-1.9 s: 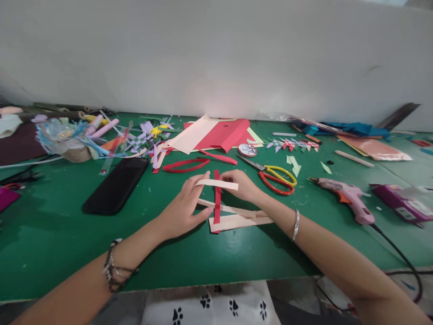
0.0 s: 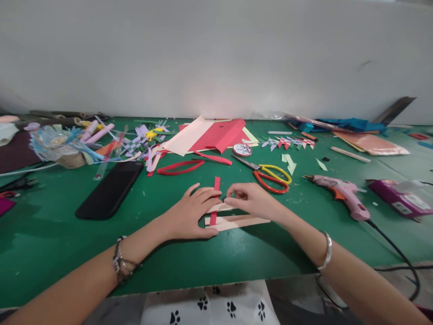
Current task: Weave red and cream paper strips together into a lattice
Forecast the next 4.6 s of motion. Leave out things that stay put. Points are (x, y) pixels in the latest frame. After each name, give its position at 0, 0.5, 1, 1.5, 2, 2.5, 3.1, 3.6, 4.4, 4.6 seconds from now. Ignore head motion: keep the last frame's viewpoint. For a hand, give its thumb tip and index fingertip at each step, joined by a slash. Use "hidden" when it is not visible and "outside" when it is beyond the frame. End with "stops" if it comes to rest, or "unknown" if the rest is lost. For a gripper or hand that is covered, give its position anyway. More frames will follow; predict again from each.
folded red paper strip: (215, 200) (211, 202) (210, 203) stops
folded cream paper strip: (238, 223) (234, 223) (234, 223) (232, 223) (233, 223) (227, 226) (227, 229) (228, 230) (222, 231) (218, 232)
left hand: (216, 233)/(223, 203) (214, 230)/(216, 208) (213, 227)/(216, 204) (211, 227)/(214, 204) (213, 227)/(216, 203) (199, 252)/(216, 222) (184, 291)/(212, 235) unknown
right hand: (223, 201)/(230, 206) (230, 205)/(232, 208) (234, 205)/(231, 207) (238, 209)/(236, 211) (241, 212)/(240, 216) (222, 233)/(213, 229) (229, 261)/(216, 232) (233, 266)/(221, 235) (217, 241)/(212, 232) (212, 238)/(213, 233)

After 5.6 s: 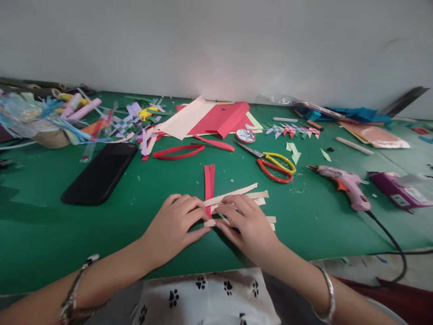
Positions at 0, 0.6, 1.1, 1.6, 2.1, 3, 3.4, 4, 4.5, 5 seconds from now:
left hand: (211, 224)/(206, 224) (208, 224)/(206, 225) (208, 223)/(205, 224) (207, 224)/(204, 225) (208, 223)/(205, 223) (207, 223)/(210, 216) (207, 224)/(211, 218) (186, 275)/(212, 229) stops
right hand: (218, 219)/(214, 216) (230, 214)/(224, 214) (222, 211)/(224, 216) (221, 214)/(213, 206) (226, 208)/(222, 214) (223, 213)/(216, 217) (226, 214)/(218, 217) stops

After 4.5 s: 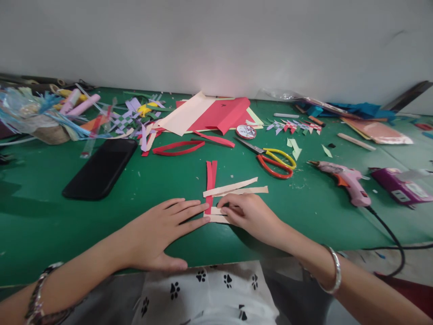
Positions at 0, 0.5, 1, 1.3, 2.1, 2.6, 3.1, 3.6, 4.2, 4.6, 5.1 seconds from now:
folded cream paper strip: (231, 187) (231, 187) (231, 187) (231, 187) (223, 188) (225, 190) (224, 188) (233, 189) (223, 192) (226, 193) (235, 191)
folded cream paper strip: (219, 210) (219, 211) (219, 211) (220, 213) (227, 204) (228, 202) (230, 203) (238, 200) (230, 202) (231, 204) (240, 203)
folded cream paper strip: (225, 219) (225, 220) (226, 220) (227, 222) (232, 210) (232, 208) (240, 205) (241, 205) (239, 206) (240, 207) (243, 208)
left hand: (187, 268)/(210, 221) (186, 268)/(211, 220) (184, 265)/(211, 220) (183, 264)/(210, 220) (209, 265)/(215, 218) (211, 264)/(217, 217) (209, 263)/(217, 217) (209, 261)/(217, 218) (209, 261)/(218, 212) (207, 248)/(212, 200) (205, 246)/(212, 200)
right hand: (224, 210)/(218, 213) (224, 210)/(219, 214) (225, 210)/(219, 214) (226, 211)/(219, 215) (222, 193)/(224, 192) (227, 188)/(225, 193) (216, 191)/(214, 186) (219, 181)/(222, 189) (217, 192)/(223, 198) (217, 192)/(226, 198) (239, 189)/(246, 198)

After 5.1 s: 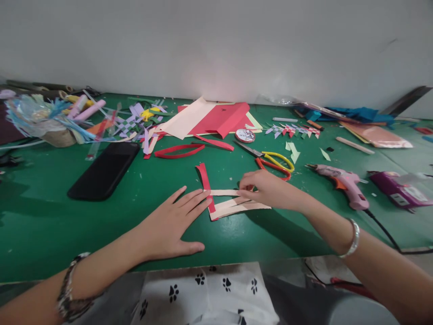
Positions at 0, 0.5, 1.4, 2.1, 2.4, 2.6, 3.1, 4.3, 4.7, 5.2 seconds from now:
folded cream paper strip: (233, 193) (234, 193) (235, 188) (234, 191) (230, 194) (229, 192) (230, 191) (225, 202) (225, 199) (223, 199)
folded cream paper strip: (233, 203) (233, 203) (233, 203) (233, 203) (233, 203) (233, 203) (240, 207) (229, 209) (226, 206) (223, 207)
left hand: (204, 247)/(211, 201) (202, 246)/(211, 202) (202, 243)/(212, 203) (200, 241)/(213, 203) (199, 240)/(212, 203) (198, 241)/(212, 203) (200, 240)/(213, 204) (217, 208)/(217, 186) (218, 210)/(219, 186) (214, 206)/(217, 184)
right hand: (238, 191)/(245, 199) (238, 193)/(252, 200) (250, 187)/(245, 190) (243, 191)/(240, 191) (232, 195)/(232, 199) (233, 190)/(231, 196) (228, 192)/(233, 199) (229, 199)/(242, 205) stops

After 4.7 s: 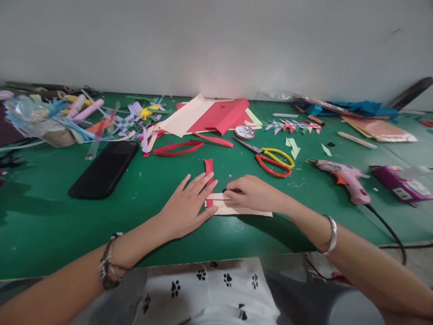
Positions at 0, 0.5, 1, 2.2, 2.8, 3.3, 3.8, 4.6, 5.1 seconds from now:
folded cream paper strip: (225, 196) (222, 197) (223, 197) (231, 184) (231, 184) (228, 180) stops
folded cream paper strip: (225, 203) (222, 204) (222, 203) (228, 193) (228, 191) (227, 188) (226, 190) (225, 195) (226, 196)
folded cream paper strip: (239, 210) (232, 209) (233, 210) (227, 202) (228, 202) (232, 200) (227, 203) (230, 201) (231, 203)
left hand: (217, 207)/(218, 183) (213, 203)/(216, 181) (213, 205)/(215, 184) (217, 257)/(215, 208) (211, 263)/(217, 208) (212, 259)/(218, 208) unknown
right hand: (228, 195)/(240, 201) (228, 195)/(240, 202) (230, 195)/(237, 203) (225, 220)/(218, 200) (234, 208)/(226, 195) (236, 186)/(235, 185) (226, 194)/(227, 193) (229, 190)/(239, 197) (230, 189)/(234, 194)

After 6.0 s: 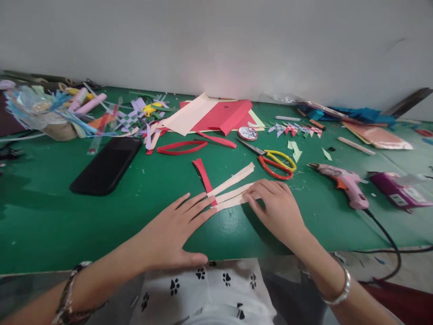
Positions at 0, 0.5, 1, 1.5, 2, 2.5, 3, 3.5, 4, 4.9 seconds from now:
folded cream paper strip: (231, 181) (232, 181) (232, 180) (232, 180) (231, 179) (232, 178) (223, 191) (222, 190) (220, 190) (218, 192)
folded cream paper strip: (234, 192) (233, 190) (232, 193) (232, 192) (226, 195) (224, 196) stops
left hand: (211, 262)/(218, 211) (210, 259)/(219, 211) (208, 260)/(220, 213) (207, 259)/(220, 213) (207, 256)/(220, 212) (206, 254)/(219, 211) (204, 255)/(219, 214) stops
right hand: (246, 195)/(244, 197) (243, 198)/(245, 200) (242, 189)/(245, 197) (241, 189)/(243, 193) (225, 206)/(220, 200) (222, 204)/(217, 201) (223, 189)/(223, 190) (215, 191)/(222, 194) (217, 186)/(223, 195) (222, 190)/(228, 198)

